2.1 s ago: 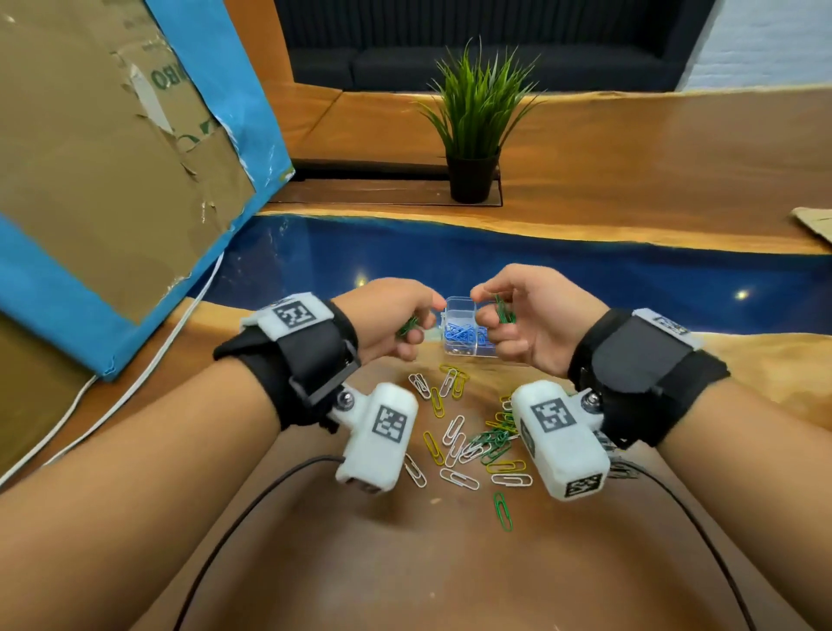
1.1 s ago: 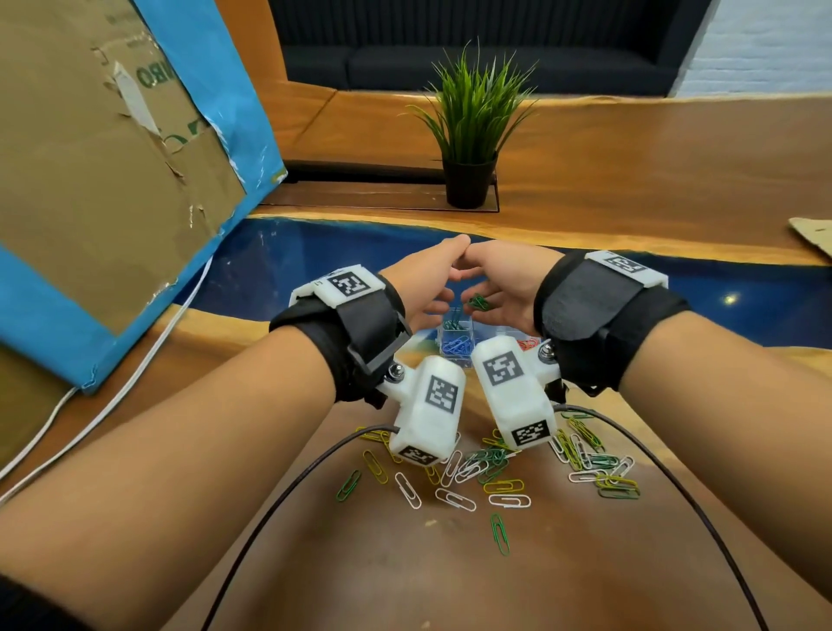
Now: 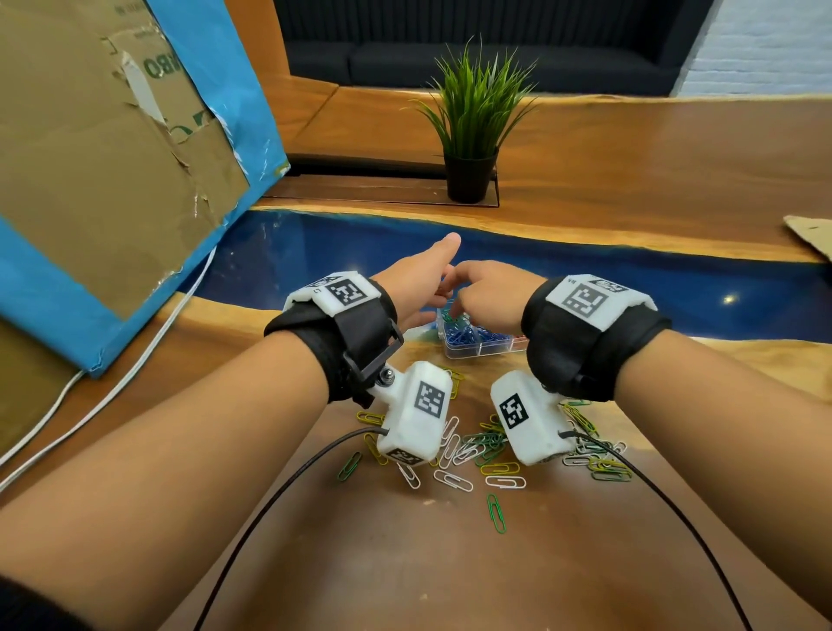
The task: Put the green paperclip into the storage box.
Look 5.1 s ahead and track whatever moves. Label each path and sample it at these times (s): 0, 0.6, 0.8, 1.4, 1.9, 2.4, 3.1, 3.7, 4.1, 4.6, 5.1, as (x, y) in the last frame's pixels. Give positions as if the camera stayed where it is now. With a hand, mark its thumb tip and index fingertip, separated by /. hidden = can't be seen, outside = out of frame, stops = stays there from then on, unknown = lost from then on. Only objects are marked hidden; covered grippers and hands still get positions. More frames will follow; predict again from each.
bunch of green paperclips: (489, 445) (488, 441) (489, 450) (512, 413) (508, 410) (516, 383) hidden hidden hidden hidden (586, 367)
left hand: (457, 237)/(467, 281) (480, 431)/(472, 424) (490, 441)/(477, 428) (516, 433)/(497, 414) (515, 438)/(505, 406) (532, 406)/(507, 412) (483, 401)/(479, 410) (483, 416)/(473, 418) (483, 415)/(465, 417) (500, 426)/(492, 420) (490, 442)/(481, 434)
right hand: (457, 298)/(438, 289) (484, 453)/(475, 436) (493, 439)/(491, 441) (529, 403)/(523, 410) (526, 407)/(516, 403) (533, 384)/(535, 369) (495, 439)/(490, 441) (527, 395)/(542, 411) (517, 388)/(529, 413) (507, 401)/(516, 402) (559, 359)/(592, 376)

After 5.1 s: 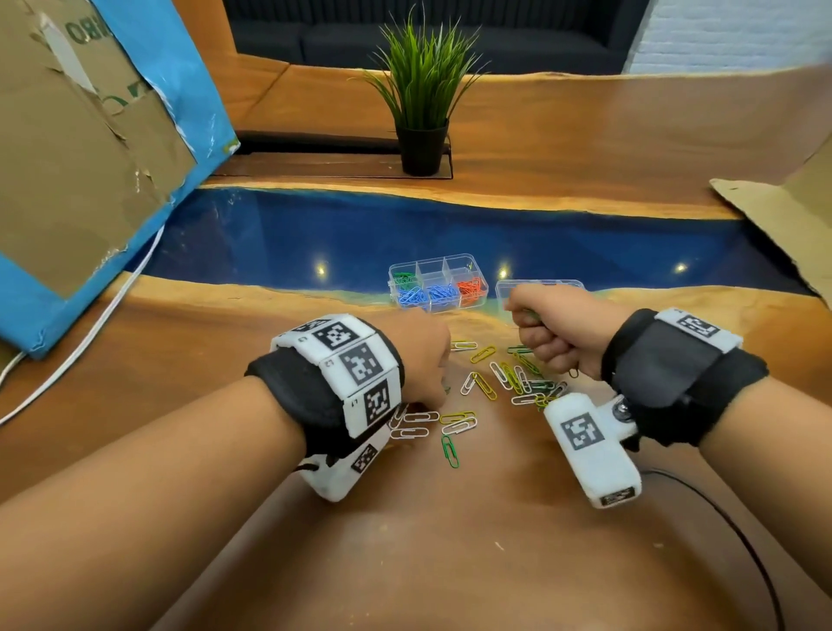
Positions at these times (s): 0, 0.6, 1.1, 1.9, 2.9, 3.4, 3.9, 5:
green paperclip: (450, 451) (450, 451) (452, 458) hidden (443, 430) (404, 339) (370, 261) hidden
bunch of green paperclips: (530, 316) hidden hidden (547, 316) hidden hidden (445, 253) (400, 271)
left hand: (444, 390)/(436, 383) (457, 369)/(463, 356) (464, 433)/(468, 431) (446, 448)/(447, 446) (437, 423)/(434, 424) (438, 360)/(421, 356) (392, 240)/(398, 243) (395, 214)/(408, 232)
right hand: (504, 308)/(531, 319) (531, 347)/(530, 339) (510, 332)/(533, 349) (523, 302)/(523, 294) (519, 368)/(538, 370) (517, 313)/(532, 316) (420, 238)/(418, 247) (411, 244)/(410, 250)

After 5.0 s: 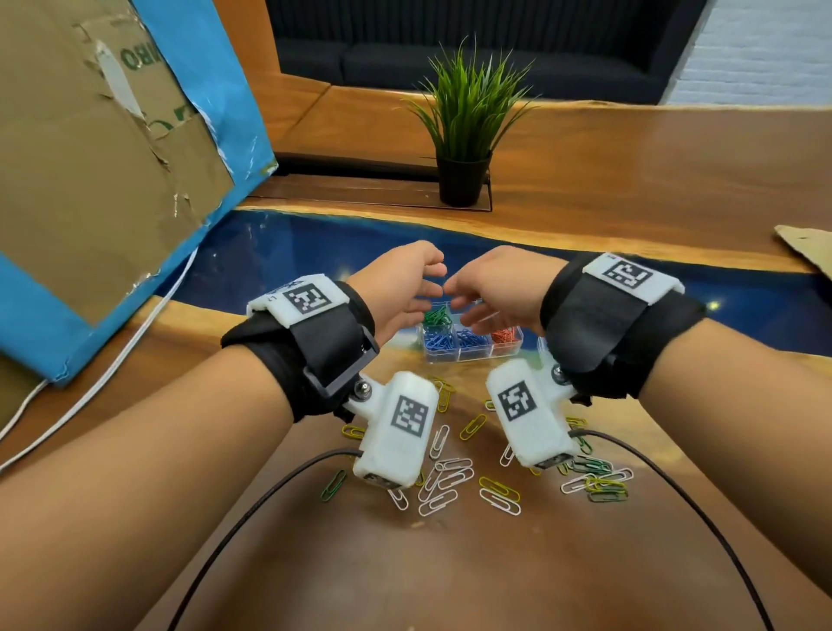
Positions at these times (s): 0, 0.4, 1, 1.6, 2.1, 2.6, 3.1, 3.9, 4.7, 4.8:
bunch of green paperclips: (593, 467) (593, 467) (593, 467) (593, 467) (593, 467) (582, 461) hidden hidden (433, 313) (433, 313)
left hand: (438, 259)/(449, 275) (441, 267)/(449, 274) (507, 351)/(512, 358) (583, 424)/(603, 428) (580, 424)/(586, 436) (568, 445)/(565, 447) (545, 404)/(542, 397) (477, 358)/(485, 360) (422, 285)/(439, 291) (411, 288)/(436, 293)
right hand: (452, 291)/(449, 294) (448, 315)/(437, 310) (530, 353)/(524, 361) (606, 508)/(607, 495) (625, 463)/(599, 444) (588, 459)/(593, 450) (578, 387)/(605, 424) (504, 359)/(512, 378) (439, 283)/(435, 284) (446, 293)/(432, 292)

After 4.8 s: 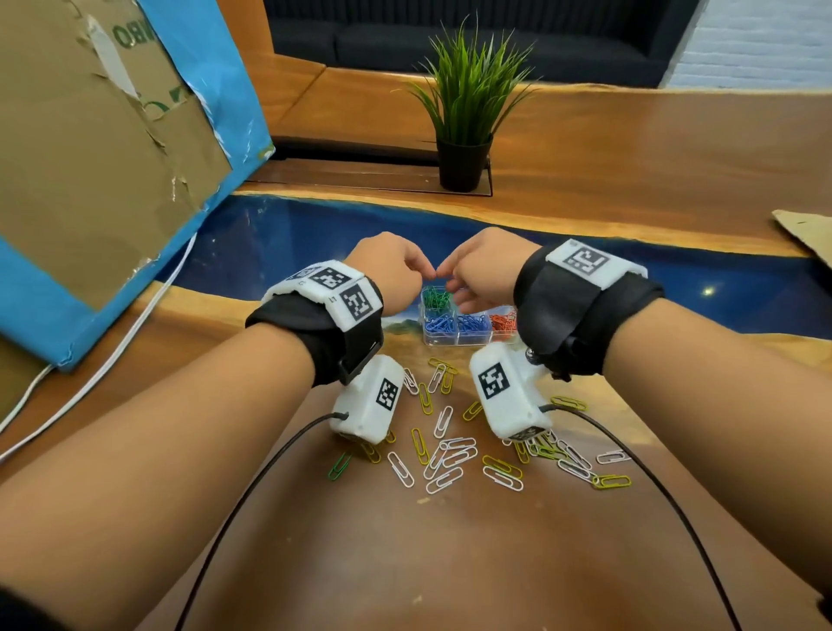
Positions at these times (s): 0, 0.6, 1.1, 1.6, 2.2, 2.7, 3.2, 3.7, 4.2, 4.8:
left hand: (414, 272)/(439, 277) (398, 295)/(427, 289) (388, 342)/(399, 344) (447, 405)/(436, 381) (427, 404)/(435, 391) (418, 408)/(407, 398) (419, 407)/(407, 400) (455, 401)/(456, 395) (456, 359)/(441, 367) (463, 382)/(440, 376)
right hand: (449, 277)/(435, 276) (464, 294)/(421, 295) (454, 312)/(433, 321) (455, 364)/(455, 361) (478, 353)/(453, 366) (476, 410)/(467, 400) (486, 376)/(491, 388) (553, 345)/(531, 345) (491, 382)/(487, 375) (476, 381)/(496, 386)

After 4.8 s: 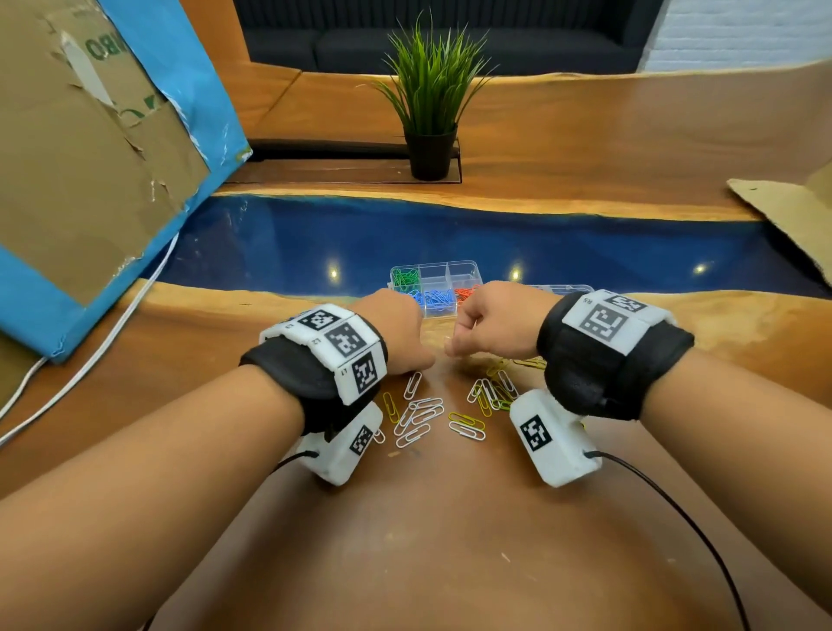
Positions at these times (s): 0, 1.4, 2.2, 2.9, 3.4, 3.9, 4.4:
bunch of yellow paperclips: hidden hidden hidden hidden (464, 250) (438, 266) (436, 281)
bunch of yellow paperclips: hidden hidden (320, 347) (381, 290) (414, 259) (432, 272) (436, 281)
left hand: (430, 349)/(410, 346) (359, 389)/(359, 386) (333, 343)/(345, 329) (410, 279)/(425, 279) (442, 187)/(438, 231) (454, 184)/(464, 224) (429, 228)/(434, 243)
right hand: (441, 347)/(459, 350) (469, 350)/(468, 354) (492, 347)/(477, 352) (506, 283)/(496, 270) (448, 235)/(440, 249) (432, 230)/(433, 240) (439, 242)/(437, 246)

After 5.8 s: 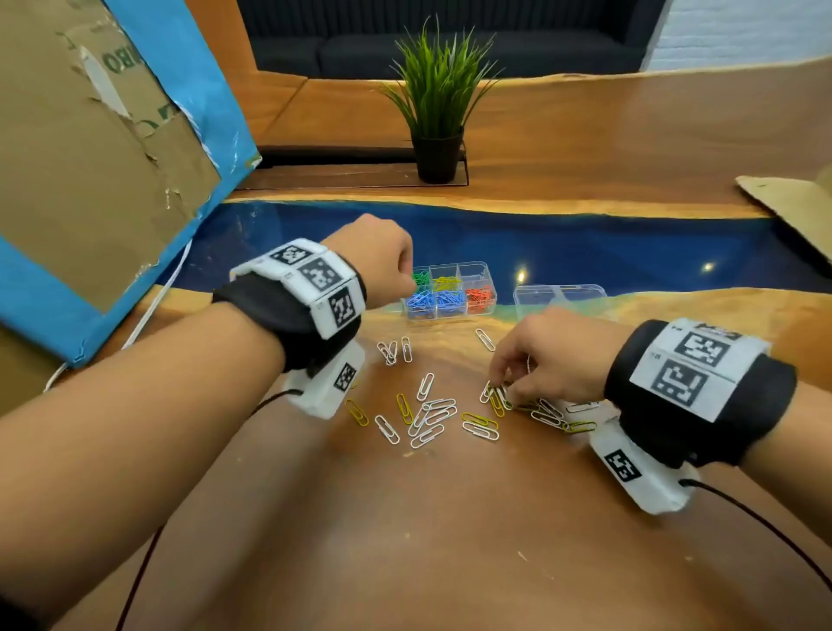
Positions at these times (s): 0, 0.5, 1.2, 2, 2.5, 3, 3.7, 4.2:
yellow paperclip: (404, 409) (404, 409) (404, 409) (407, 416) (378, 402) (351, 388) (333, 363) hidden
yellow paperclip: (356, 412) (356, 412) (356, 412) (356, 412) (356, 412) (363, 416) (350, 378) (346, 378)
yellow paperclip: (480, 422) (480, 422) (480, 422) (480, 422) (480, 422) (472, 413) (471, 360) (463, 358)
left hand: (405, 276)/(406, 281) (423, 264)/(429, 272) (456, 344)/(451, 346) (401, 408)/(401, 410) (368, 366)/(367, 378) (373, 418)/(368, 405) (349, 355)/(370, 355) (342, 373)/(355, 367)
right hand: (499, 393)/(487, 385) (500, 390)/(508, 395) (498, 385)/(509, 386) (504, 363)/(487, 376) (473, 402)/(485, 406) (466, 412)/(486, 409) (513, 359)/(507, 370) (462, 344)/(468, 344)

